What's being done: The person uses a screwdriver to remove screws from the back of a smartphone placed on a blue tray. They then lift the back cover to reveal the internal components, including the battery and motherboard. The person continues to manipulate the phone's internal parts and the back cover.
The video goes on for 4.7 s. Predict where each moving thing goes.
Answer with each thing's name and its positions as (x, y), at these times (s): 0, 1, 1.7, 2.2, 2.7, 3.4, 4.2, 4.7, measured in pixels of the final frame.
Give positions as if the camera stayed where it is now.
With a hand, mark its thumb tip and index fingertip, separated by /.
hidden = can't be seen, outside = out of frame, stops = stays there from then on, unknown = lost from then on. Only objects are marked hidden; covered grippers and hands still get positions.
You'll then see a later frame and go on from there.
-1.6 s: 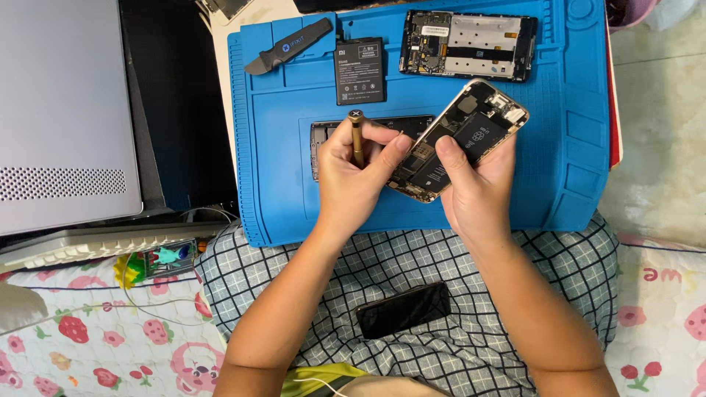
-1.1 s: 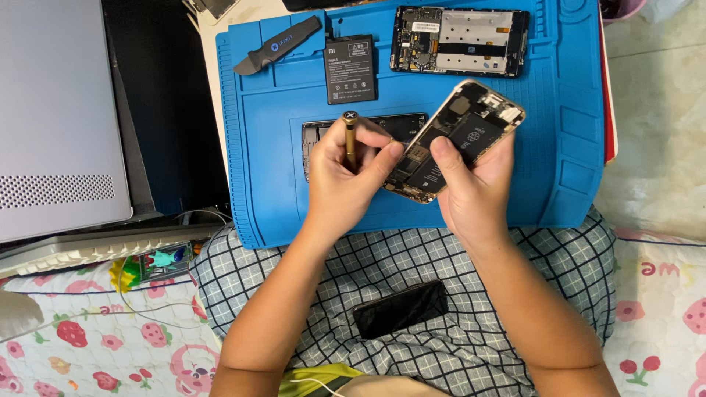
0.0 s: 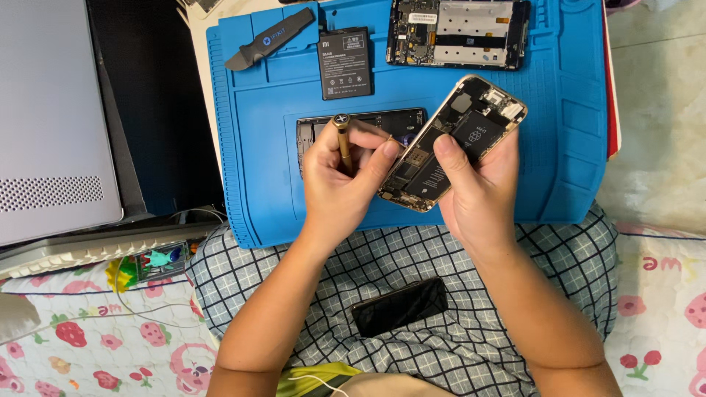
opened gold iPhone body: (452, 143) (449, 145) (450, 144) (453, 147) (457, 147) (460, 150) (451, 156) (462, 160)
brass precision screwdriver: (344, 144) (346, 147) (348, 144) (343, 156) (349, 153) (375, 155) (377, 154) (366, 147)
left hand: (393, 150)/(378, 155) (396, 150)/(386, 152) (395, 154)/(386, 134) (391, 150)/(384, 149) (395, 151)/(392, 140) (401, 156)/(394, 153) (396, 155)/(383, 162) (394, 155)/(403, 156)
right hand: (441, 143)/(471, 103) (444, 141)/(467, 105) (436, 152)/(452, 113) (437, 155)/(448, 116) (440, 153)/(448, 118) (437, 155)/(451, 118) (437, 156)/(461, 112) (467, 153)/(501, 92)

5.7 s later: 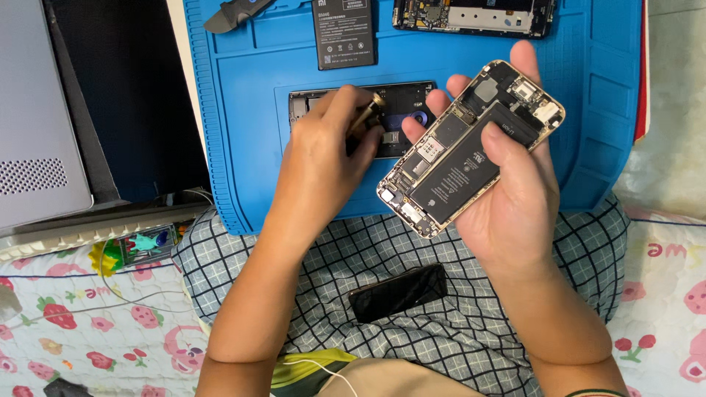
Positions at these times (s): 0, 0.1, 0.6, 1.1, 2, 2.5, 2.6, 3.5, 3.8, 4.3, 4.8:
opened gold iPhone body: (471, 149) (471, 149) (459, 153) (458, 154) (457, 152) (462, 153) (463, 153) (462, 154) (461, 154) stops
brass precision screwdriver: (363, 116) (358, 114) (283, 123) (354, 121) (382, 153) (365, 160) (373, 163) (373, 164) (374, 166) (380, 166) (373, 170)
left hand: (373, 137)/(369, 117) (370, 128)/(363, 118) (252, 113)/(287, 111) (382, 143)/(310, 82) (386, 165)/(378, 147) (385, 172)/(337, 162) (372, 176)/(354, 169) (384, 173)/(350, 176) (375, 178)/(361, 180) (370, 181)/(370, 176) (369, 187)/(370, 182)
right hand: (485, 134)/(519, 59) (484, 135)/(518, 60) (471, 134)/(496, 61) (471, 139)/(496, 65) (475, 136)/(494, 64) (477, 141)/(503, 66) (479, 139)/(503, 66) (478, 140)/(501, 68) (478, 137)/(498, 68) (476, 139)/(495, 69) (477, 134)/(489, 71)

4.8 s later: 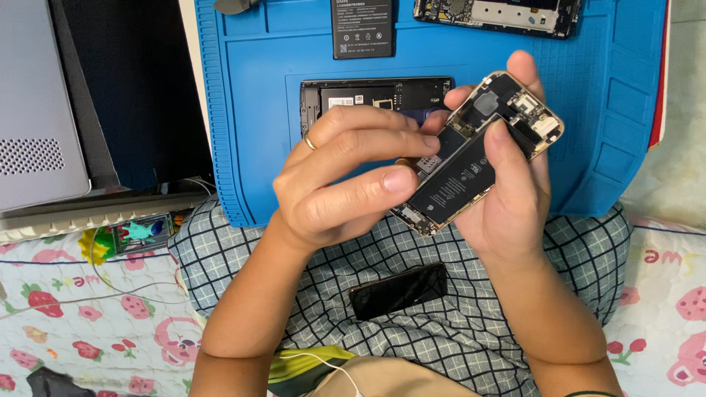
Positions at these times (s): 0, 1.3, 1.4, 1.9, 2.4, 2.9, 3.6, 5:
opened gold iPhone body: (474, 152) (474, 156) (474, 156) (475, 156) (477, 156) (475, 159) (491, 154) (419, 164)
brass precision screwdriver: (406, 164) (383, 147) (383, 147) (388, 151) (378, 135) (389, 140) (348, 79) (378, 98)
left hand: (399, 182)/(405, 177) (393, 165)/(342, 123) (394, 165)/(345, 126) (398, 164)/(369, 141) (386, 153)/(330, 108) (393, 158)/(366, 118) (360, 108)/(401, 118) (371, 124)/(379, 144)
right hand: (501, 133)/(514, 68) (504, 133)/(520, 69) (504, 135)/(520, 70) (502, 135)/(520, 70) (501, 133)/(521, 67) (499, 139)/(516, 74) (526, 140)/(569, 70) (469, 159)/(422, 122)

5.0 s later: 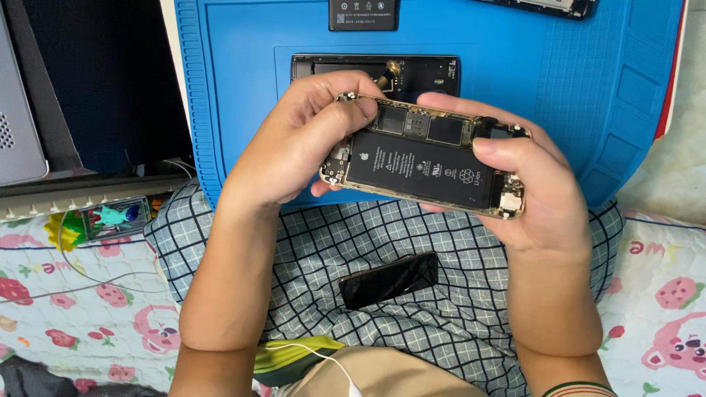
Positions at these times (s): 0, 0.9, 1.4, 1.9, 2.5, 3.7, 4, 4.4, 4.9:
opened gold iPhone body: (424, 156) (423, 158) (400, 157) (397, 164) (396, 163) (392, 165) stops
brass precision screwdriver: (383, 81) (379, 71) (279, 72) (335, 112) hidden (364, 96) (362, 97) (359, 94) (349, 81)
left hand: (373, 109)/(381, 132) (370, 108)/(383, 124) (297, 86)/(201, 16) (363, 127)/(286, 80) (371, 130)/(377, 115) (362, 109)/(356, 57) (364, 106)/(352, 54) (370, 110)/(351, 55) (374, 114)/(321, 23)
right hand: (478, 152)/(427, 109) (461, 155)/(418, 112) (429, 155)/(395, 116) (420, 158)/(390, 119) (420, 159)/(400, 119) (422, 157)/(392, 124) (421, 158)/(390, 127) stops

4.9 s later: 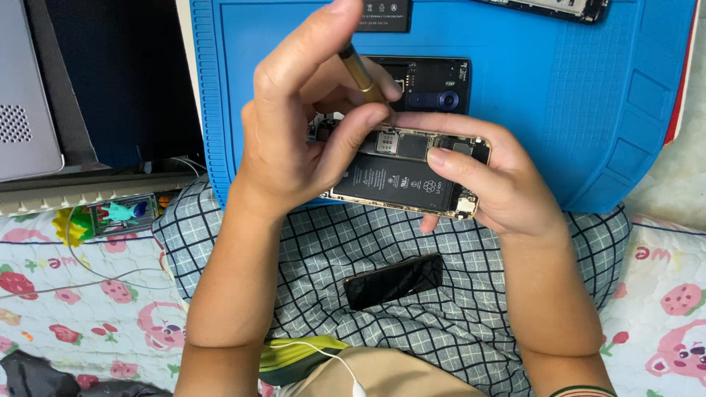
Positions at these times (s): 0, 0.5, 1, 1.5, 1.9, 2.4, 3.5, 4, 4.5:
brass precision screwdriver: (364, 79) (346, 68) (333, 93) (358, 111) (369, 113) (373, 116) (357, 111) hidden hidden
left hand: (386, 113)/(339, 21) (363, 101)/(294, 7) (376, 119)/(265, 53) (390, 131)/(325, 96) (399, 130)/(345, 103) (403, 131)/(354, 111) (405, 128)/(391, 115) (391, 123)/(396, 109) (387, 122)/(392, 110)
right hand: (428, 162)/(397, 129) (426, 162)/(399, 126) (414, 157)/(397, 134) (424, 151)/(404, 112) (424, 151)/(405, 111) (426, 152)/(406, 110) (424, 152)/(407, 112) stops

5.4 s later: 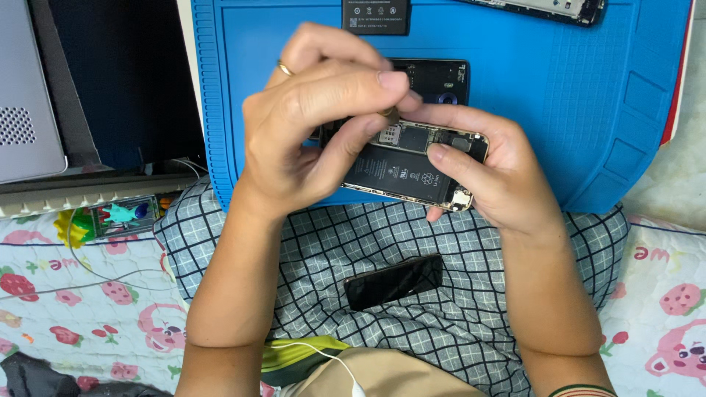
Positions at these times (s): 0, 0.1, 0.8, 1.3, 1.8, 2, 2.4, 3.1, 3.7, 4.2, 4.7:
opened gold iPhone body: (400, 160) (401, 160) (402, 162) (403, 165) (405, 167) (406, 166) (443, 122) (502, 63) (470, 100) (442, 127) (443, 127)
brass precision screwdriver: (390, 110) (388, 109) (331, 83) (358, 91) (329, 79) (349, 85) (288, 54) (379, 74) (335, 63) (363, 91) (367, 92)
small gold SIM tray: (396, 87) (396, 87) (396, 87) (396, 87) (396, 87) (396, 87) (394, 86) (392, 86) (376, 71) hidden hidden
left hand: (390, 112)/(395, 86) (394, 114)/(396, 86) (342, 104)/(273, 38) (367, 110)/(327, 44) (336, 95)/(264, 32) (361, 103)/(304, 34) (302, 62)/(236, 27) (387, 96)/(362, 90) (371, 74)/(360, 78) (412, 103)/(404, 92) (413, 99)/(400, 97)
right hand: (425, 155)/(406, 114) (426, 155)/(408, 113) (427, 158)/(406, 119) (430, 158)/(407, 123) (436, 157)/(408, 126) (436, 158)/(406, 127) (488, 126)/(472, 90) (545, 73)/(562, 45) (501, 87)/(521, 64) (463, 114)/(479, 91) (466, 113)/(481, 88)

